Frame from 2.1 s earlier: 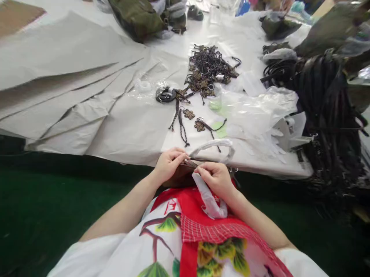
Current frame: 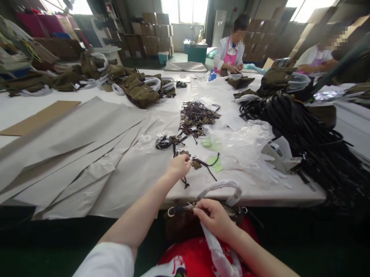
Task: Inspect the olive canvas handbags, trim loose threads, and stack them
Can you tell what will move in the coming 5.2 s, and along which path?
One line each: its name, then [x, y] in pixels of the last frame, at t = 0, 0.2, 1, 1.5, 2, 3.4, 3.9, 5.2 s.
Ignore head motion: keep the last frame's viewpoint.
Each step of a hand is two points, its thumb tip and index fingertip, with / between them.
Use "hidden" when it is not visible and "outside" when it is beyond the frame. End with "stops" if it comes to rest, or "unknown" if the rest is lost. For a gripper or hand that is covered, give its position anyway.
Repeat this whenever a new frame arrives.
coiled black strap: [164, 143] [164, 143] [164, 143] [164, 143] [164, 143] [185, 166] [189, 168] [192, 168]
flower charm with braided black cord: [197, 163] [198, 161] [190, 176] [191, 176] [185, 177] hidden [170, 176] [170, 176]
left hand: [191, 163]/[189, 163] [201, 162]/[192, 155] [191, 169]/[191, 168] [193, 173]/[194, 172] [188, 168]/[187, 171] [171, 185]/[176, 181] [182, 187]/[187, 184] [189, 191]/[192, 186]
right hand: [196, 211]/[197, 218] [200, 210]/[201, 217] [202, 209]/[202, 215] [205, 207]/[204, 214] [204, 206]/[205, 213] [206, 206]/[208, 212] [191, 197]/[194, 205] [196, 199]/[198, 206]

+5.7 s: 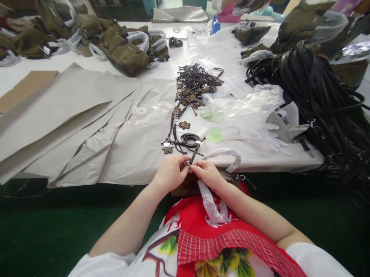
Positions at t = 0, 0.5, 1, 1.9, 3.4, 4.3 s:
olive canvas handbag with white-wrapped handles: [194, 182] [195, 183] [199, 184] [201, 182] [200, 185] [201, 179]
left hand: [187, 167]/[191, 161] [189, 163]/[192, 161] [200, 170]/[201, 172] [203, 173]/[203, 179] [202, 177]/[199, 183] [196, 145]/[186, 137]
right hand: [189, 166]/[192, 173] [193, 169]/[192, 161] [199, 167]/[196, 171] [205, 178]/[201, 178] [202, 183]/[199, 184] [231, 180]/[225, 179]

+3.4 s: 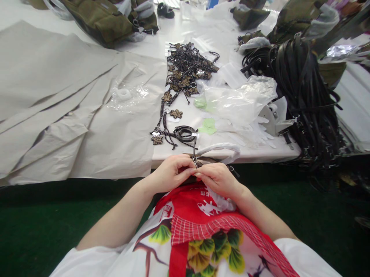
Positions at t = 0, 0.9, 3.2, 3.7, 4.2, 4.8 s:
olive canvas handbag with white-wrapped handles: [194, 178] [194, 171] [182, 168] [179, 166] [176, 164] [190, 170]
left hand: [197, 170]/[193, 176] [188, 136]/[178, 127] [187, 170]/[188, 171] unknown
right hand: [197, 176]/[192, 177] [223, 172]/[217, 170] unknown

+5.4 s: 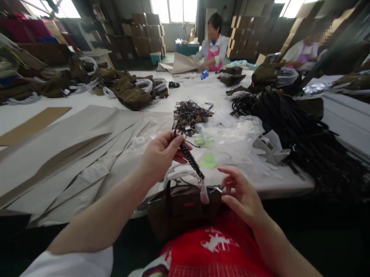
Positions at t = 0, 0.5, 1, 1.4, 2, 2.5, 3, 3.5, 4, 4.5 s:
braided black cord charm with metal ring: [191, 161] [213, 188] [232, 196] [234, 200] [231, 202] [238, 245] [227, 233] [213, 219] [212, 225] [213, 225]
left hand: [184, 135]/[182, 142] [203, 173]/[197, 173] [214, 184]/[210, 170] [229, 206]/[236, 200] [235, 213]/[229, 219] [233, 229]/[223, 235] [209, 198]/[199, 196] [210, 189]/[202, 198] [208, 191]/[203, 197] [204, 190]/[199, 193]
right hand: [223, 197]/[218, 178] [228, 211]/[222, 203] [242, 212]/[233, 194] [239, 209]/[229, 191] [244, 216]/[235, 214] [234, 225]/[233, 232] [216, 212]/[218, 220] [205, 197]/[204, 203] [203, 198]/[203, 206] [209, 200]/[207, 207]

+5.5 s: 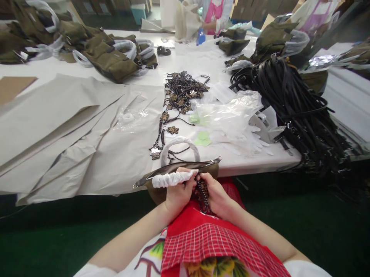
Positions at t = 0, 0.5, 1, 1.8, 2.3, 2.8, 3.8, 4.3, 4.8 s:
olive canvas handbag with white-wrapped handles: [176, 178] [174, 181] [177, 181] [176, 178] [177, 179] [175, 179] hidden [209, 158] outside
braided black cord charm with metal ring: [203, 194] [206, 192] [203, 198] [202, 198] [203, 199] [198, 194] hidden [225, 149] hidden
left hand: [194, 174]/[192, 174] [189, 165]/[185, 167] [197, 168]/[192, 168] [194, 178]/[194, 177] [193, 179]/[192, 183] [191, 171]/[186, 172] unknown
right hand: [199, 175]/[198, 179] [203, 172]/[203, 180] [198, 181]/[197, 187] [198, 179]/[199, 184] [202, 179]/[201, 186] [199, 180]/[196, 179] unknown

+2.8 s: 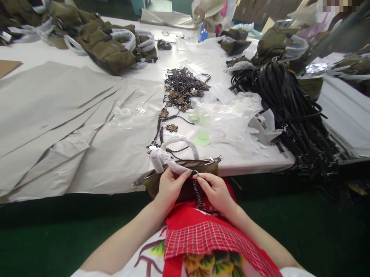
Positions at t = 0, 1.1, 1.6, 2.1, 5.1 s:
olive canvas handbag with white-wrapped handles: [176, 178] hidden [212, 159] outside hidden
braided black cord charm with metal ring: [198, 194] hidden [228, 150] hidden hidden

